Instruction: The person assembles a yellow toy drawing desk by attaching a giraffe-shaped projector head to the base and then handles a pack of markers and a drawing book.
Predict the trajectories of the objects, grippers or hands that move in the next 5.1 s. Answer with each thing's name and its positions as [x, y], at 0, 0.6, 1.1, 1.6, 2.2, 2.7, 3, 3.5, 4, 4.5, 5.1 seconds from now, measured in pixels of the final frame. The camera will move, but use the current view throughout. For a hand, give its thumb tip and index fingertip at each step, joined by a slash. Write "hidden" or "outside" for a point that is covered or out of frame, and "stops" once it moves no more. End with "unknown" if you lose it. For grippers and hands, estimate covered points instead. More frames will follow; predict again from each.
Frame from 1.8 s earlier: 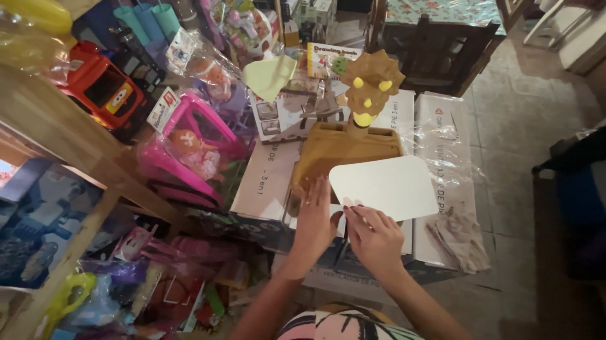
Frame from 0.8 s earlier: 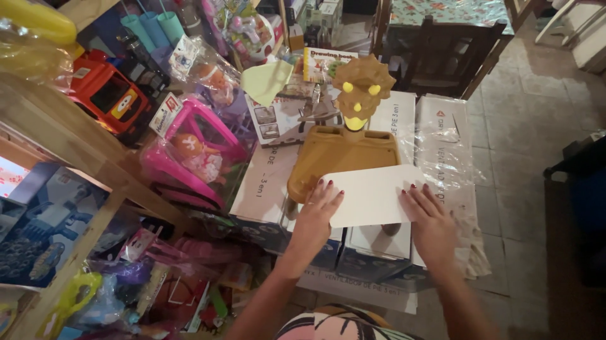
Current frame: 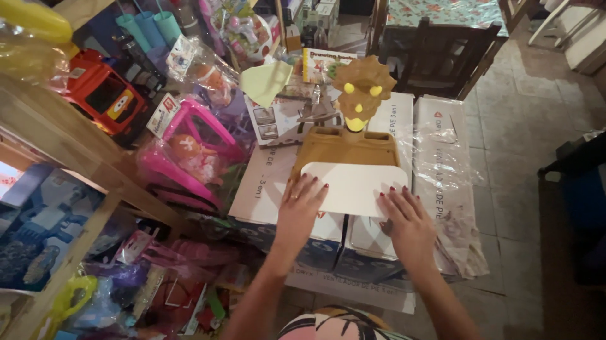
white drawing board panel: [353, 189] [353, 178] [373, 194] [365, 228] [356, 168] [351, 171] [350, 170] [359, 170] stops
toy drawing desk with dinosaur head: [348, 153] [348, 153] [348, 153] [348, 153] [348, 153] [348, 153] [347, 142] [360, 144] [366, 146] stops
left hand: [322, 205]/[327, 186] [318, 201]/[327, 186] [382, 250]/[374, 207] [339, 181]/[335, 160] [318, 157]/[315, 140] [328, 170]/[320, 151] [341, 185]/[328, 154] [349, 180]/[334, 159] [347, 197]/[332, 160] [344, 213]/[335, 179] [309, 146]/[301, 112]
right hand: [378, 221]/[380, 197] [389, 203]/[422, 179] [387, 215]/[395, 195] [390, 215]/[381, 194] [397, 165]/[406, 148] [383, 177]/[390, 155] [365, 192]/[376, 166] [373, 195]/[386, 170] [381, 209]/[395, 176] [377, 230]/[385, 199] [311, 153]/[315, 123]

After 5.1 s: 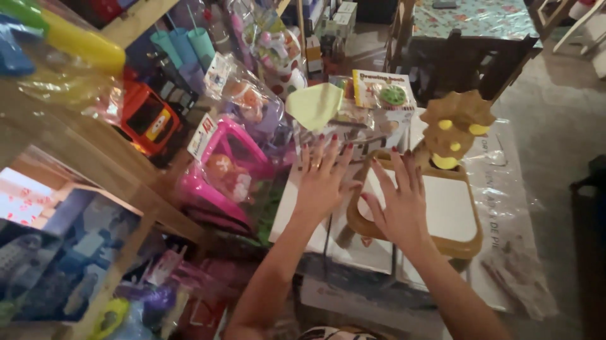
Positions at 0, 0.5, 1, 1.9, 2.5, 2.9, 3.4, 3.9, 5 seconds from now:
pack of colored markers: hidden [340, 117] [338, 113] [327, 136] [379, 211] [410, 227] [416, 235] [412, 236] [414, 251]
left hand: [359, 181]/[353, 147] [327, 132]/[337, 112] [323, 130]/[330, 105] [298, 131]/[288, 95] [343, 131]/[340, 94] [360, 158]/[343, 135] [394, 203]/[391, 198] [401, 212]/[389, 183] [403, 207]/[403, 204]
right hand: [368, 191]/[373, 161] [351, 127]/[359, 116] [353, 128]/[358, 117] [360, 159]/[357, 141] [403, 251]/[407, 231] [433, 267]/[440, 249] [434, 270]/[443, 273] [433, 272]/[444, 277] [465, 273]/[454, 262]

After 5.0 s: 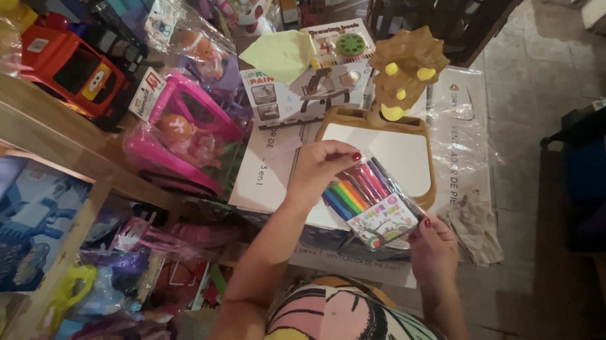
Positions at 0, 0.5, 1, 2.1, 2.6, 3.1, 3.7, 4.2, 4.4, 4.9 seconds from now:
pack of colored markers: [371, 201] [369, 190] [373, 188] [409, 194] [418, 190] [430, 200] [395, 190] [362, 176] [353, 179] [339, 182]
left hand: [358, 156]/[360, 153] [340, 143]/[341, 143] [356, 185]/[366, 180] [362, 202]/[365, 193] [386, 211]/[393, 198] [418, 241]/[420, 210] [368, 201]/[364, 186] [336, 196]/[329, 183] [327, 189]/[321, 174] [314, 184]/[311, 178]
right hand: [421, 221]/[412, 211] [402, 230]/[401, 213] [403, 224]/[396, 224] [407, 231]/[417, 207] [412, 228]/[431, 201] [443, 229]/[437, 200] [421, 207]/[418, 192] [380, 200]/[383, 181] [373, 201]/[375, 182] [364, 206]/[369, 185]

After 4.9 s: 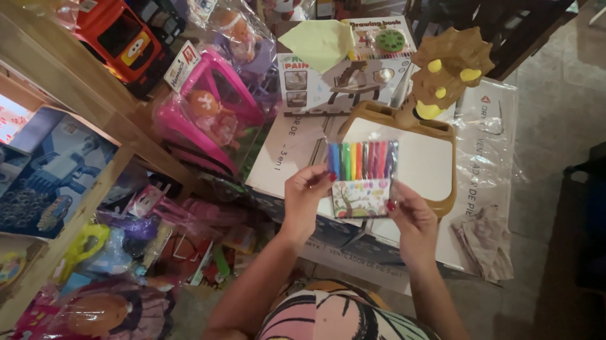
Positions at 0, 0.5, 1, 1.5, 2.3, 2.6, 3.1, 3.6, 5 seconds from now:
pack of colored markers: [361, 178] [359, 144] [359, 144] [358, 144] [357, 141] [355, 137] stops
drawing book: [379, 39] [379, 39] [379, 39] [379, 39] [379, 39] [379, 39] [383, 36] [379, 33] [340, 96]
bag of green and orange slide discs: [389, 41] [389, 41] [389, 41] [389, 41] [389, 41] [389, 41] hidden hidden [359, 97]
left hand: [339, 174]/[336, 169] [342, 143]/[336, 132] [342, 140]/[335, 128] [342, 141]/[338, 135] [353, 75]/[356, 68] [359, 58]/[361, 54] [365, 56]/[367, 53] [357, 53]/[347, 13] [333, 110]/[324, 93]
right hand: [385, 203]/[393, 183] [384, 179]/[388, 163] [381, 173]/[380, 159] [380, 173]/[379, 161] [371, 167]/[363, 157] [364, 98]/[369, 65] [370, 56]/[375, 37] [382, 51]/[389, 30] [348, 122]/[343, 99]

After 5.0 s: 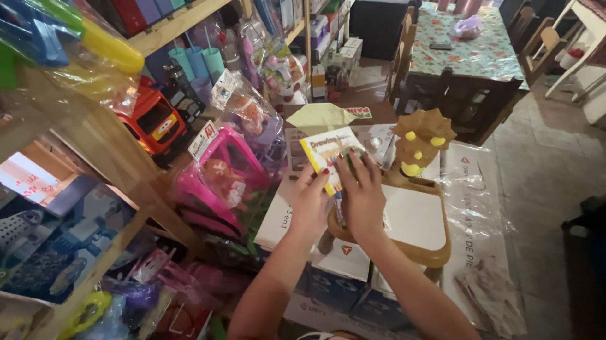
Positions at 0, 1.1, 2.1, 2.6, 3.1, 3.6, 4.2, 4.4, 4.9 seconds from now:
drawing book: [336, 158] [400, 222] [396, 227] [395, 229] [403, 236] [369, 215] [335, 203] [338, 205] [346, 211]
bag of green and orange slide discs: [352, 159] [418, 241] [455, 245] [446, 243] [436, 245] [413, 228] [391, 200] [392, 191] [386, 188]
left hand: [331, 169]/[323, 156] [371, 227]/[368, 205] [369, 226]/[368, 210] [368, 230]/[367, 215] [372, 239]/[366, 217] [346, 219]/[338, 201] [313, 213]/[303, 197] [317, 216]/[309, 200] [326, 216]/[317, 203]
right hand: [344, 178]/[339, 160] [416, 253]/[404, 249] [462, 252]/[472, 243] [446, 256]/[459, 253] [437, 258]/[437, 262] [416, 239]/[413, 239] [406, 206]/[398, 201] [408, 199]/[398, 190] [406, 199]/[393, 186]

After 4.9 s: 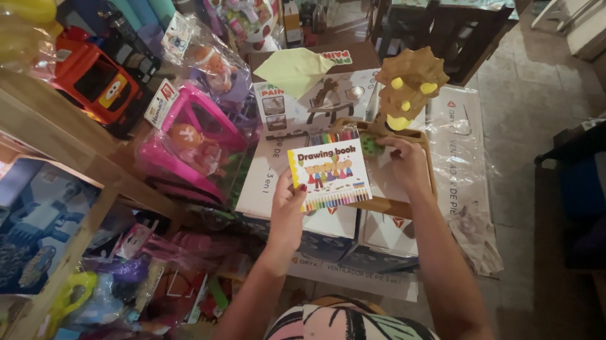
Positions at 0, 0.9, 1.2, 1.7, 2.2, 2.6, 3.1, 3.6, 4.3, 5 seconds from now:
pack of colored markers: [333, 138] [333, 138] [333, 138] [333, 138] [333, 138] [333, 138] [333, 138] [333, 138] [349, 158] [346, 157]
drawing book: [329, 176] [375, 177] [390, 183] [396, 194] [398, 197] [396, 199] [393, 198] [398, 201] [427, 187] [409, 182]
left hand: [308, 184]/[298, 169] [350, 189]/[333, 156] [377, 217]/[382, 191] [384, 225]/[379, 196] [376, 214]/[376, 196] [365, 202]/[366, 199] [362, 201]/[365, 198] [374, 207]/[379, 198] [375, 203]/[376, 183] [377, 206]/[380, 184]
right hand: [392, 154]/[378, 141] [402, 193]/[402, 173] [415, 202]/[418, 183] [440, 204]/[423, 189] [443, 206]/[414, 189] [434, 212]/[425, 188] [429, 212]/[420, 190] [438, 211]/[420, 190] [441, 210]/[469, 191] [422, 208]/[455, 192]

